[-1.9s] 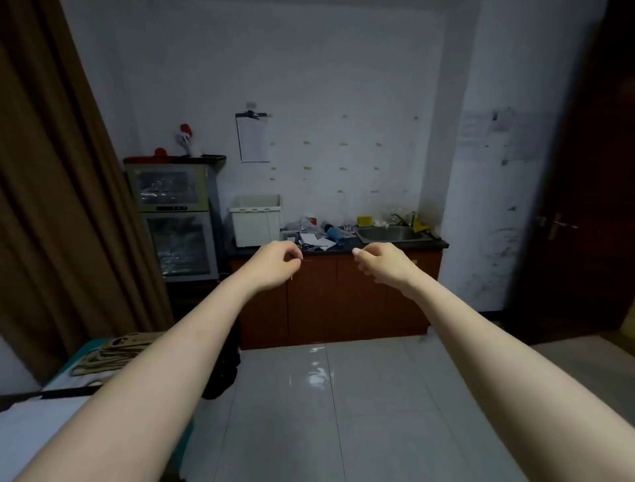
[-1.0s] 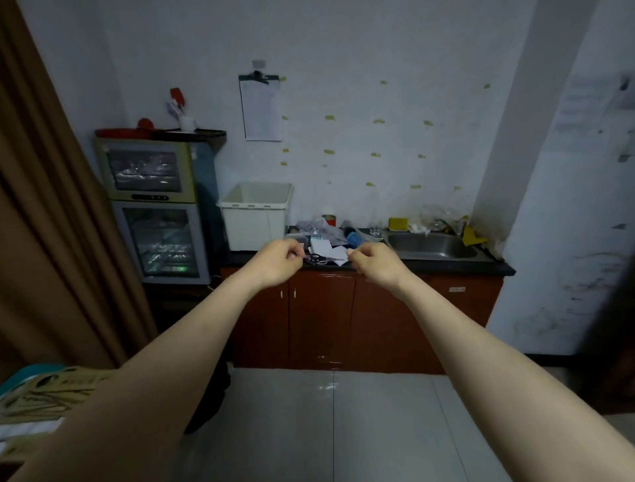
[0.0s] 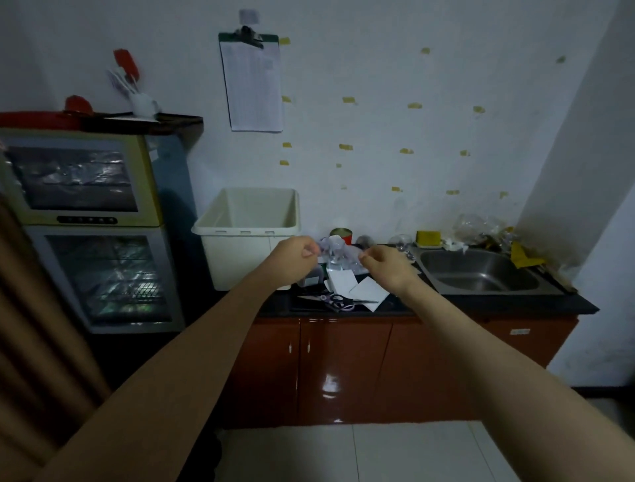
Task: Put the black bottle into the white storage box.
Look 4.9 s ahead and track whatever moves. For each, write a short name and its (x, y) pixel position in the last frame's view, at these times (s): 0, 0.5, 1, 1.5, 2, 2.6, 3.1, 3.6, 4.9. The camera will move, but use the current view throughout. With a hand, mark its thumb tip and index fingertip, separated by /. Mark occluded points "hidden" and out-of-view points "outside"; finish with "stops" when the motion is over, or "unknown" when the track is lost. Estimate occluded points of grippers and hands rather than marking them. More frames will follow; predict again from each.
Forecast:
black bottle: (365, 244) (365, 244) (365, 244) (365, 244) (365, 244) (365, 244) (370, 245) (364, 228) (277, 175)
left hand: (308, 253)/(317, 254) (324, 233)/(328, 234) (346, 205)/(348, 205) (355, 206)/(357, 208) (359, 213)/(362, 213) (367, 232)/(368, 230) (358, 235)/(360, 234) (355, 225)/(362, 215) (277, 188)/(269, 179)
right hand: (362, 254)/(366, 265) (363, 232)/(365, 240) (369, 202)/(368, 211) (374, 208)/(373, 213) (380, 217)/(381, 222) (376, 237)/(383, 237) (366, 243)/(375, 249) (363, 232)/(369, 230) (283, 168)/(292, 166)

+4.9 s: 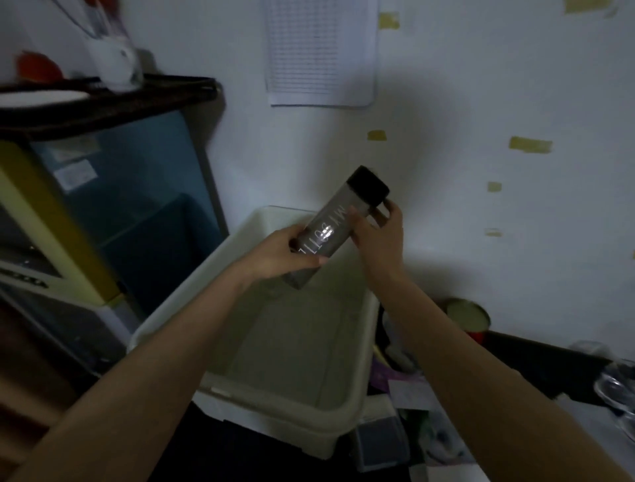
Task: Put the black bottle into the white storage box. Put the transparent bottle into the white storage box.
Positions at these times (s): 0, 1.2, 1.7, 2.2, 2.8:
black bottle: (332, 227) (275, 308) (267, 312) stops
left hand: (326, 260)/(317, 227) (280, 312)/(276, 313) (282, 293)/(281, 292) (393, 266)/(396, 253) (483, 365)/(471, 367)
right hand: (350, 211)/(376, 199) (277, 308)/(278, 301) (299, 272)/(296, 268) (430, 270)/(428, 263) (491, 395)/(497, 398)

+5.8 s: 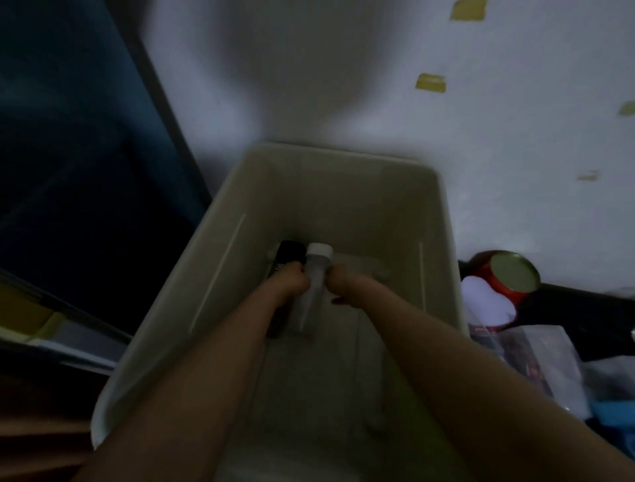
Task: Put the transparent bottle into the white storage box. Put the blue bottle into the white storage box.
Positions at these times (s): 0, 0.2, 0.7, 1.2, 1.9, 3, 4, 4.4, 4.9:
blue bottle: (615, 422) (615, 422) (615, 422) (615, 422) (615, 422) (615, 422) (615, 422) (615, 422) outside
thin metal blade: hidden hidden hidden hidden hidden (542, 475) (586, 456) (580, 459) (580, 459)
left hand: (304, 278)/(301, 272) (328, 251)/(334, 255) (606, 340)/(612, 324) (629, 433)/(631, 409) (615, 436)/(617, 408) outside (611, 440)/(592, 410) (581, 446)/(571, 403) outside
right hand: (328, 281)/(326, 271) (355, 232)/(348, 220) (600, 349)/(603, 342) outside outside outside outside/(631, 450) outside/(630, 448) outside

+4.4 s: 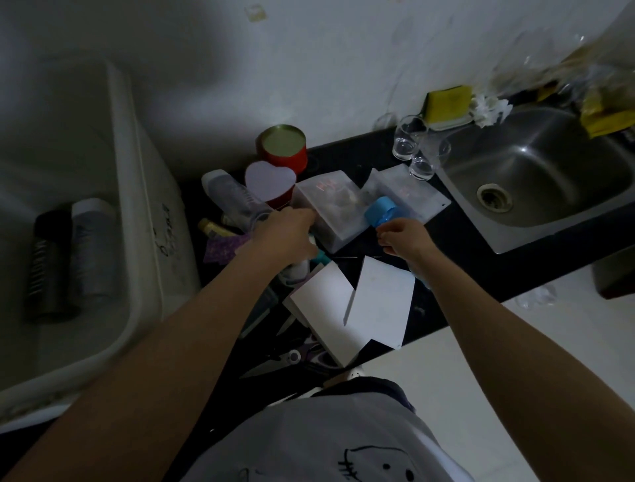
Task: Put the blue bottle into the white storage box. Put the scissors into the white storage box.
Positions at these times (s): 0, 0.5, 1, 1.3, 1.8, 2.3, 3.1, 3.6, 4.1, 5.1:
transparent bottle with white cap: (95, 252) (95, 252) (95, 252) (95, 252) (95, 252) (95, 252) (61, 250) stops
blue bottle: (389, 219) (406, 241) (404, 224) (390, 145) outside outside (115, 236) (99, 231) stops
left hand: (317, 245)/(312, 219) (352, 217)/(348, 195) (379, 202)/(374, 188) (382, 120)/(338, 108) outside outside (53, 229)/(66, 231) outside outside (304, 398)/(301, 388)
right hand: (384, 236)/(377, 229) (402, 225)/(410, 218) (396, 244)/(410, 216) (380, 167)/(397, 136) (50, 52)/outside outside (107, 243)/(136, 242) outside outside (325, 397)/(319, 382)

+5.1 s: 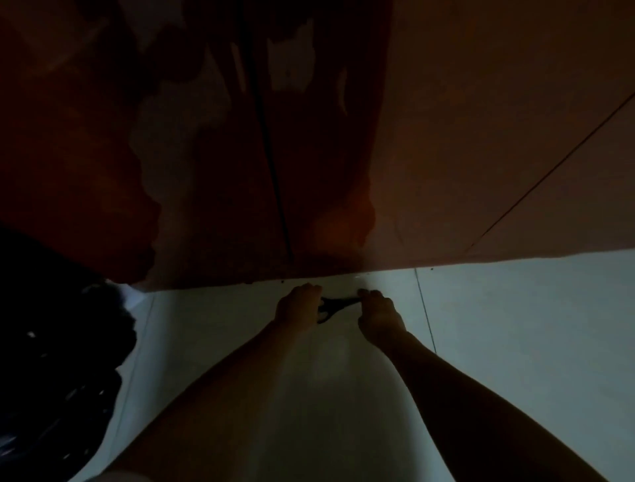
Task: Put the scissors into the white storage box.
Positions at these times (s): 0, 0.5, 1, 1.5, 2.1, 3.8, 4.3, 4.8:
black-handled scissors: (335, 305) (338, 326) (327, 233) hidden hidden hidden hidden hidden
left hand: (321, 306)/(319, 290) (330, 320)/(324, 319) unknown
right hand: (366, 314)/(360, 287) (362, 330)/(361, 312) (395, 231)/(388, 224) unknown

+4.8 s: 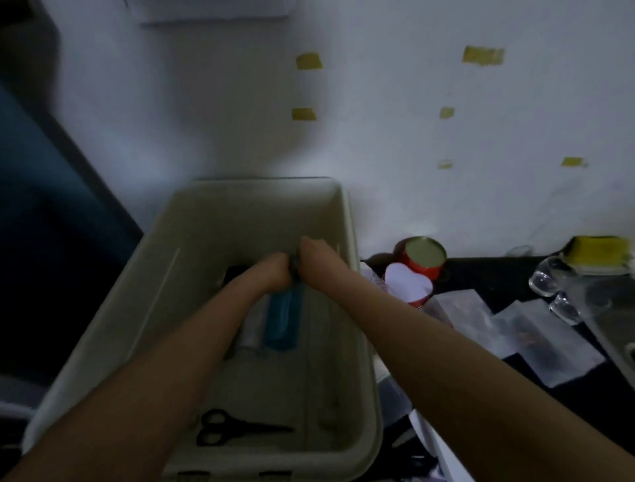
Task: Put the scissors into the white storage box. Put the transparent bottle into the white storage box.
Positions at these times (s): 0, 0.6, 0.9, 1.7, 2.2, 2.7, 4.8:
transparent bottle with white cap: (370, 288) (370, 288) (370, 288) (370, 288) (369, 287) (379, 271) hidden
left hand: (292, 279)/(291, 279) (448, 229)/(440, 216) (510, 285)/(505, 277) (470, 283)/(467, 278) (392, 294)/(364, 279) (395, 273)/(364, 265) (280, 338)/(283, 296)
right hand: (298, 259)/(300, 253) (483, 243)/(478, 244) (549, 294)/(551, 302) (525, 298)/(517, 294) (440, 304)/(434, 312) (438, 287)/(429, 284) unknown

